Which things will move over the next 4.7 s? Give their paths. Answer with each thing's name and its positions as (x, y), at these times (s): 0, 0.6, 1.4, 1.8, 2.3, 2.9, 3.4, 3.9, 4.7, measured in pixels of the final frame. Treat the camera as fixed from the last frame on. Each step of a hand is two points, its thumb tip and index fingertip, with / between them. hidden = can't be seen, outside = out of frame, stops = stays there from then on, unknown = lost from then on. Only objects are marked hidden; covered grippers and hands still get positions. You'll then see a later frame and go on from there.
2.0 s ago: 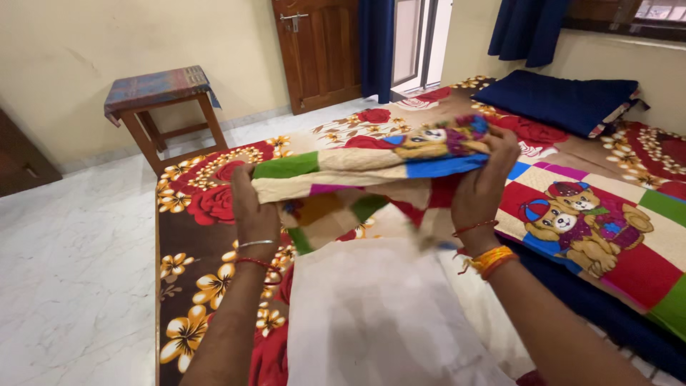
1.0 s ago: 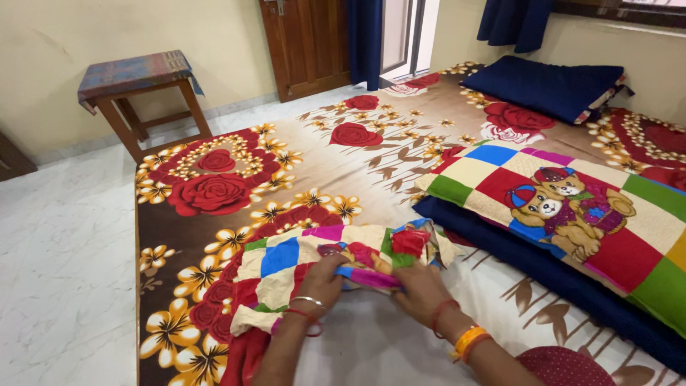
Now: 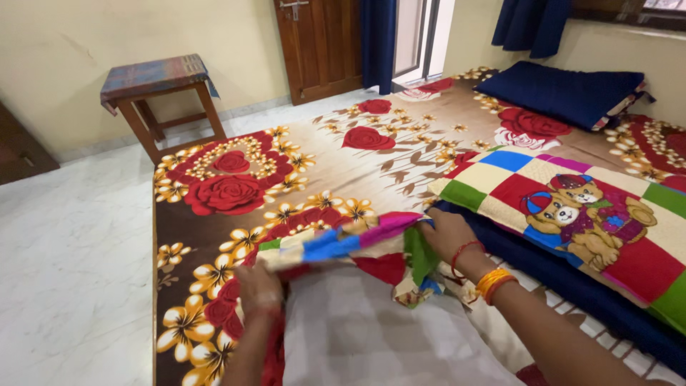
multicolored checkered teddy bear pillowcase: (348, 249) (350, 244) (349, 264) (349, 267) (353, 276) (341, 158) (345, 211) (347, 196) (350, 192)
white pillow: (381, 343) (381, 343) (381, 343) (381, 343) (381, 343) (381, 343) (381, 343) (381, 343) (350, 229)
left hand: (269, 269)/(261, 271) (367, 213)/(363, 200) (320, 278)/(317, 268) (273, 236)/(276, 220) (258, 262)/(275, 258) (269, 155)/(267, 127) (301, 235)/(294, 238) (297, 247)/(303, 232) (309, 243)/(310, 237)
right hand: (420, 227)/(425, 225) (435, 239)/(425, 245) (425, 246)/(425, 244) (400, 240)/(395, 229) (451, 253)/(433, 262) (409, 143)/(410, 114) (401, 241)/(404, 234) (407, 234)/(421, 230) (421, 234)/(411, 232)

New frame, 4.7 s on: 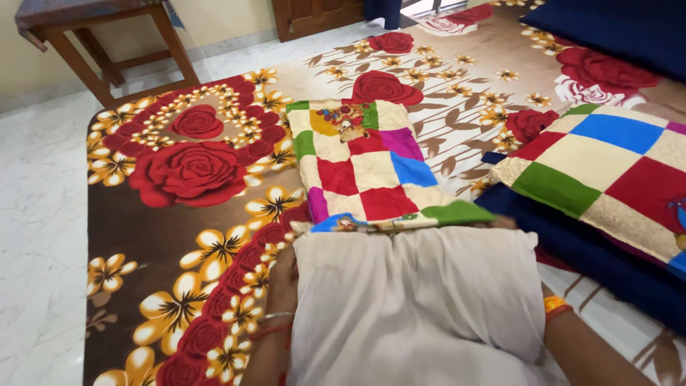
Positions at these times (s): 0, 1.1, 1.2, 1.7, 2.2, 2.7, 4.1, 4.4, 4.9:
multicolored checkered teddy bear pillowcase: (367, 175) (370, 198) (370, 195) (381, 207) (378, 204) (379, 198) (384, 203) (387, 211) (387, 205)
white pillow: (416, 316) (434, 371) (434, 370) (432, 380) (413, 370) (415, 375) (403, 369) (388, 380) (392, 381)
left hand: (309, 252)/(309, 240) (288, 296)/(290, 259) (287, 301)/(288, 262) (296, 341)/(302, 306) (525, 307)/(489, 255) (499, 285)/(476, 242) (491, 255)/(499, 249) (505, 281)/(516, 272) (507, 283)/(507, 283)
right hand: (472, 238)/(453, 231) (523, 251)/(510, 233) (530, 262)/(508, 233) (529, 262)/(519, 241) (519, 250)/(509, 240) (517, 261)/(512, 250) (481, 292)/(497, 296) (490, 283)/(485, 283) (472, 289)/(463, 277)

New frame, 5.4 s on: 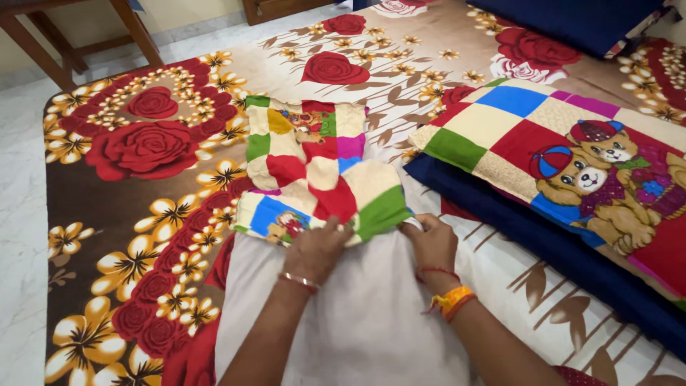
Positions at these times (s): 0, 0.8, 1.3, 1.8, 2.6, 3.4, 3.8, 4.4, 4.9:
multicolored checkered teddy bear pillowcase: (316, 174) (310, 171) (314, 171) (293, 180) (300, 196) (303, 197) (313, 208) (311, 207) (309, 204)
white pillow: (348, 316) (340, 309) (344, 309) (348, 330) (345, 343) (357, 317) (353, 339) (356, 336) (337, 346)
left hand: (335, 241)/(348, 228) (232, 242)/(233, 224) (255, 236)/(257, 221) (249, 261)/(248, 251) (253, 277)/(248, 256) (376, 192)/(386, 190) (401, 253)/(399, 251) (335, 261)/(338, 235) (229, 285)/(235, 273)
right hand: (402, 223)/(409, 222) (262, 276)/(277, 237) (234, 291)/(253, 224) (245, 269)/(245, 224) (381, 235)/(380, 212) (374, 255)/(375, 224) (370, 254)/(374, 250) (383, 250)/(392, 245) (330, 277)/(369, 249)

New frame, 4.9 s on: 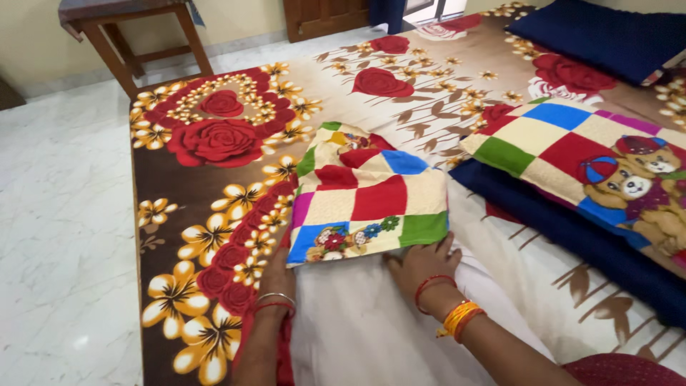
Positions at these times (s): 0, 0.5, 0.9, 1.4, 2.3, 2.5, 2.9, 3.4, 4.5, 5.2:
multicolored checkered teddy bear pillowcase: (362, 195) (367, 193) (371, 191) (363, 202) (367, 209) (361, 209) (367, 203) (394, 164) (370, 182) (364, 181)
white pillow: (391, 322) (407, 306) (411, 305) (432, 327) (427, 312) (427, 307) (429, 294) (435, 289) (398, 294) (437, 299)
left hand: (286, 262)/(291, 252) (299, 259)/(300, 256) (301, 260)/(305, 252) (330, 279)/(338, 272) (404, 236)/(401, 224) (433, 227)/(438, 210) (455, 196)/(449, 198) (468, 183)/(485, 169) (327, 224)/(323, 215) (320, 260)/(319, 244)
right hand: (387, 258)/(423, 237) (306, 291)/(333, 244) (307, 283)/(310, 248) (341, 264)/(343, 253) (461, 239)/(473, 220) (449, 251)/(455, 245) (453, 235)/(442, 215) (452, 198)/(450, 198) (393, 230)/(406, 201) (337, 251)/(336, 228)

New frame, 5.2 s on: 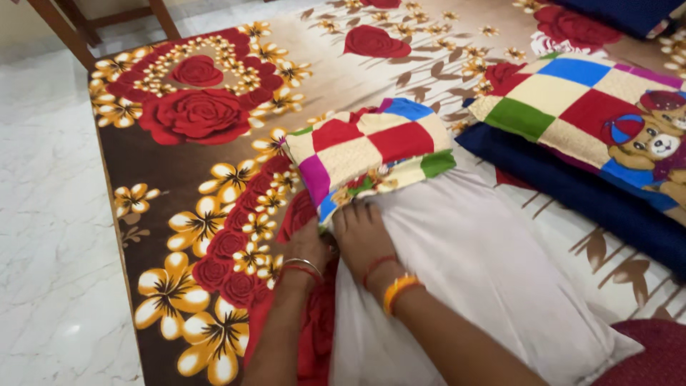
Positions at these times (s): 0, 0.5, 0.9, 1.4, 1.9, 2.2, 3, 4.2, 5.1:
multicolored checkered teddy bear pillowcase: (367, 155) (368, 165) (360, 161) (364, 134) (303, 120) (298, 159) (309, 159) (314, 173) (312, 173)
white pillow: (450, 273) (445, 283) (426, 278) (448, 226) (453, 212) (407, 238) (400, 254) (440, 249) (420, 246)
left hand: (326, 241)/(322, 225) (324, 250)/(310, 245) (347, 232)/(331, 202) (366, 190)/(346, 162) (310, 184)/(306, 173) (256, 237)/(269, 233) (295, 216)/(286, 210) (289, 257)/(291, 243) (286, 233)/(269, 219)
right hand: (344, 232)/(340, 208) (346, 248)/(343, 213) (444, 214)/(456, 183) (475, 143)/(469, 136) (365, 221)/(336, 186) (293, 278)/(283, 244) (440, 178)/(453, 172) (320, 255)/(320, 242) (326, 205)/(313, 197)

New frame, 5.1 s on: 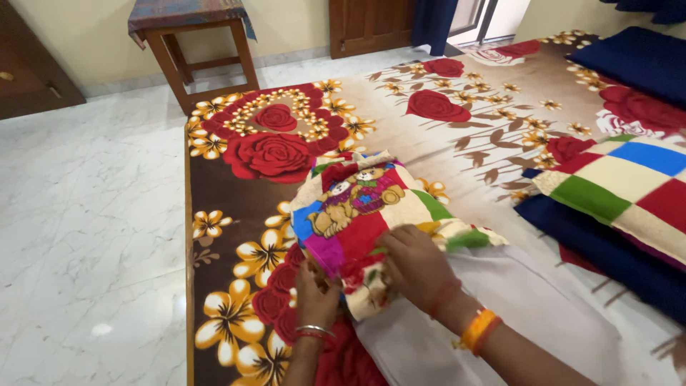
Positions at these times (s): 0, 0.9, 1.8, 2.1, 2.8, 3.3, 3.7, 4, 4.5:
multicolored checkered teddy bear pillowcase: (375, 223) (384, 227) (384, 233) (388, 235) (386, 236) (389, 240) (384, 235) stops
left hand: (338, 277)/(323, 261) (324, 276)/(317, 261) (332, 283)/(333, 275) (343, 303)/(347, 295) (330, 290)/(338, 283) (338, 307)/(343, 306) (302, 263)/(303, 263) (313, 267)/(310, 270) (318, 288)/(324, 282)
right hand: (390, 259)/(379, 248) (321, 249)/(319, 242) (343, 267)/(333, 251) (344, 271)/(335, 267) (331, 246)/(329, 242) (340, 257)/(331, 247) (325, 242)/(320, 237) (326, 248)/(329, 244) (333, 261)/(327, 256)

